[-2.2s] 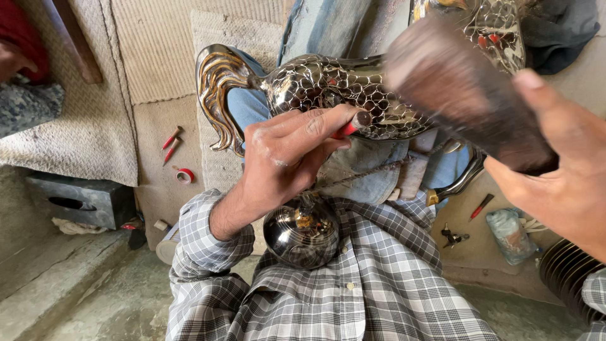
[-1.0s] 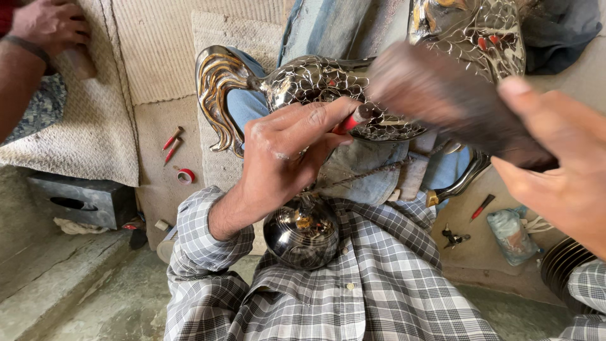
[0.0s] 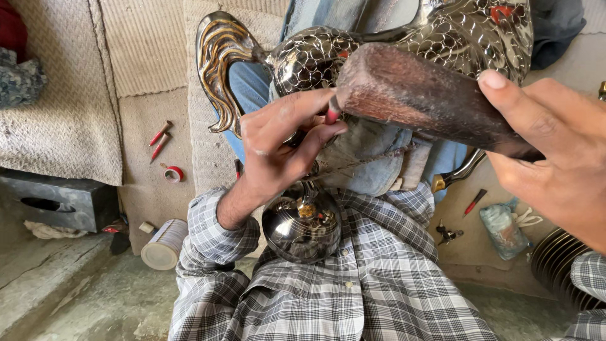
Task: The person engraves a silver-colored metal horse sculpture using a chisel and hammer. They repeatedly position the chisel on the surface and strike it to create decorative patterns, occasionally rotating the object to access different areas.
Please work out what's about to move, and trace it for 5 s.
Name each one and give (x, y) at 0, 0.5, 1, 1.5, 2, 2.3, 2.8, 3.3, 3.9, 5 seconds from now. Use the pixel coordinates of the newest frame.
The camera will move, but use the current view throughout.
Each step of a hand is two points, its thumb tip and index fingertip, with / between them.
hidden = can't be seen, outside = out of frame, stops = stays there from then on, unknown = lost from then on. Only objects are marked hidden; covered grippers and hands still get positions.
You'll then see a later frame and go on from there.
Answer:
wooden mallet stick: (440, 99) (456, 84) (497, 74) (421, 107) (458, 82) (412, 111) (423, 88) (425, 96) (490, 62) (478, 109)
short red chisel: (333, 112) (338, 108) (339, 113) (343, 115) (347, 116) (348, 117) (349, 119) (348, 125) (343, 103) (230, 121)
left hand: (336, 125)/(333, 98) (339, 122)/(337, 93) (342, 125)/(340, 97) (343, 126)/(345, 107) (342, 129)/(348, 103) (338, 128)/(348, 107) (339, 134)/(346, 103) (334, 135)/(343, 111) (337, 118)/(340, 85) (263, 126)/(238, 109)
right hand: (496, 138)/(487, 75) (505, 132)/(495, 75) (515, 136)/(516, 70) (508, 144)/(482, 87) (490, 136)/(488, 74) (511, 125)/(464, 100) (506, 145)/(504, 82) (521, 137)/(479, 86) (503, 121)/(515, 51) (533, 136)/(547, 94)

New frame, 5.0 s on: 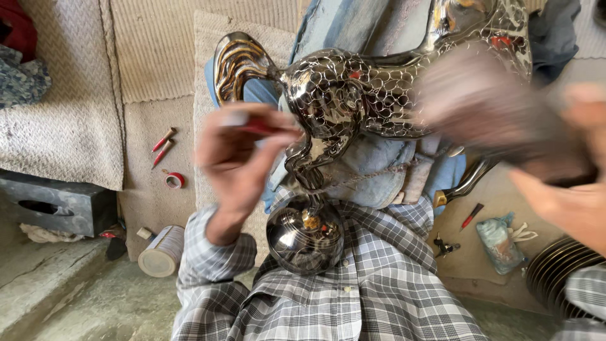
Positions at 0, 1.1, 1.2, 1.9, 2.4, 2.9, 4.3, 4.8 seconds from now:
silver metal horse sculpture on a ball: (388, 95) (388, 95) (388, 95) (388, 95) (388, 95) (387, 106) outside (452, 25)
wooden mallet stick: (507, 118) (512, 174) (498, 186) (521, 195) stops
short red chisel: (251, 125) (242, 190) (245, 187) (236, 194) (230, 199) stops
thin knotted rope: (367, 175) (367, 175) (367, 175) (336, 186) (246, 194) (310, 213) stops
left hand: (283, 131)/(264, 113) (251, 189)/(243, 187) (251, 189)/(244, 187) (279, 186)/(280, 178) (241, 248)/(243, 240) (209, 154)/(214, 131) unknown
right hand: (527, 157)/(540, 120) (467, 143)/(476, 143) (502, 114)/(505, 113) (467, 204)/(451, 201) (486, 181)/(500, 146) (504, 145)/(512, 88) outside (502, 136)/(536, 100)

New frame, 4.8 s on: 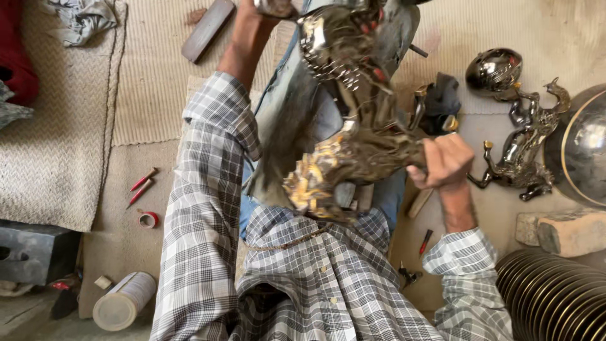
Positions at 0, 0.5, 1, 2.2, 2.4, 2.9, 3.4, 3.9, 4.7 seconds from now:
silver metal horse sculpture on a ball: (360, 95) (342, 117) (346, 117) (351, 143) (346, 136) (338, 139) (332, 151) (332, 155) (326, 144)
red scriber with dark handle: hidden hidden (260, 57) (328, 272) (330, 275) hidden hidden hidden hidden
right hand: (408, 163)/(425, 141) (377, 186)/(405, 162) (414, 186)/(469, 163) (310, 34)/(316, 48) (290, 40)/(295, 49) (279, 62)/(281, 56) (329, 82)/(320, 51) (357, 186)/(360, 167) (351, 174)/(357, 167)

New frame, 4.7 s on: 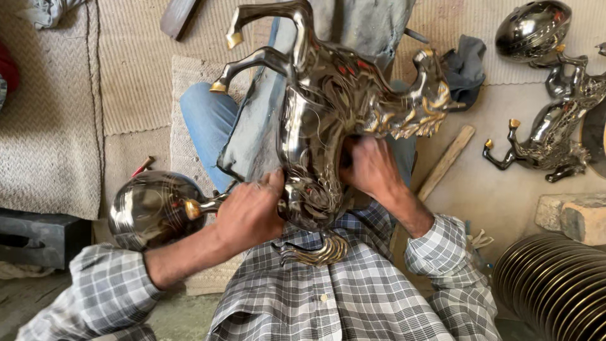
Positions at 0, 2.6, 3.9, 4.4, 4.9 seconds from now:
silver metal horse sculpture on a ball: (317, 133) (309, 140) (299, 154) (309, 152) (319, 132)
red scriber with dark handle: hidden hidden (284, 251) (354, 173) (442, 170)
left hand: (259, 210)/(273, 174) (270, 216)/(283, 187) (298, 235)/(296, 216) (299, 250)/(271, 210) (310, 230)/(280, 197)
right hand: (347, 164)/(354, 155) (329, 35)/(343, 6) (281, 240)/(262, 236) (347, 177)/(374, 145) (426, 171)/(447, 155)

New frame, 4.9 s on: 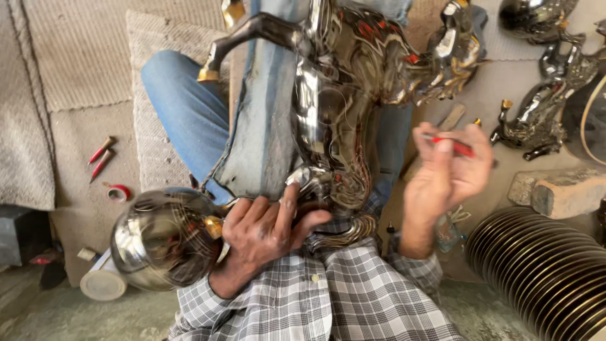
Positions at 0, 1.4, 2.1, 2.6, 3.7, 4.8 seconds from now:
silver metal horse sculpture on a ball: (333, 109) (339, 108) (331, 113) (320, 108) stops
red scriber with dark handle: (454, 147) (109, 252) (405, 136) (394, 126) (394, 129) (387, 127)
left hand: (322, 214)/(288, 181) (108, 261)/(101, 257) (319, 218)/(283, 169) (321, 221)/(283, 170) stops
right hand: (438, 148)/(461, 132) (389, 229)/(401, 222) (384, 130)/(406, 113) (361, 112)/(372, 109) (359, 116)/(371, 116) (348, 120)/(357, 118)

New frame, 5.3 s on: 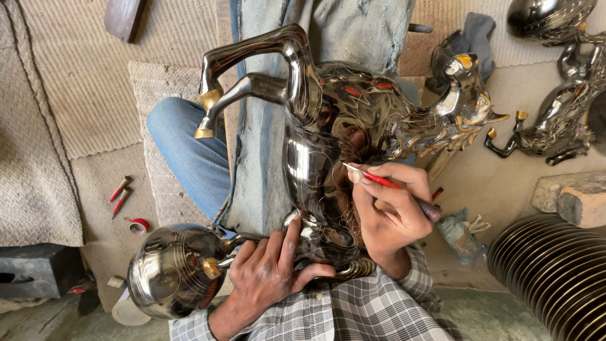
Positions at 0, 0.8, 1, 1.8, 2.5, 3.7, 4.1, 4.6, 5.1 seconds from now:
silver metal horse sculpture on a ball: (320, 156) (320, 158) (318, 159) (322, 157) (324, 158) (324, 159) (323, 161) (328, 166) (337, 160)
red scriber with dark handle: (390, 187) (395, 186) (392, 191) (394, 193) (400, 192) (405, 195) (407, 198) (397, 236) (357, 223)
left hand: (331, 269)/(291, 218) (330, 270)/(291, 218) (330, 269)/(291, 218) (336, 275)/(294, 221) (336, 275)/(297, 222) (338, 276)/(296, 222) (337, 275)/(295, 222) (338, 276)/(298, 222) (343, 279)/(304, 225)
right hand: (355, 172)/(365, 175) (360, 169)/(371, 173) (355, 173)/(365, 178) (353, 190)/(363, 194) (357, 195)/(370, 200) (365, 204)/(377, 209) (367, 209)/(380, 212) (358, 226)/(368, 230) (336, 243)/(330, 235)

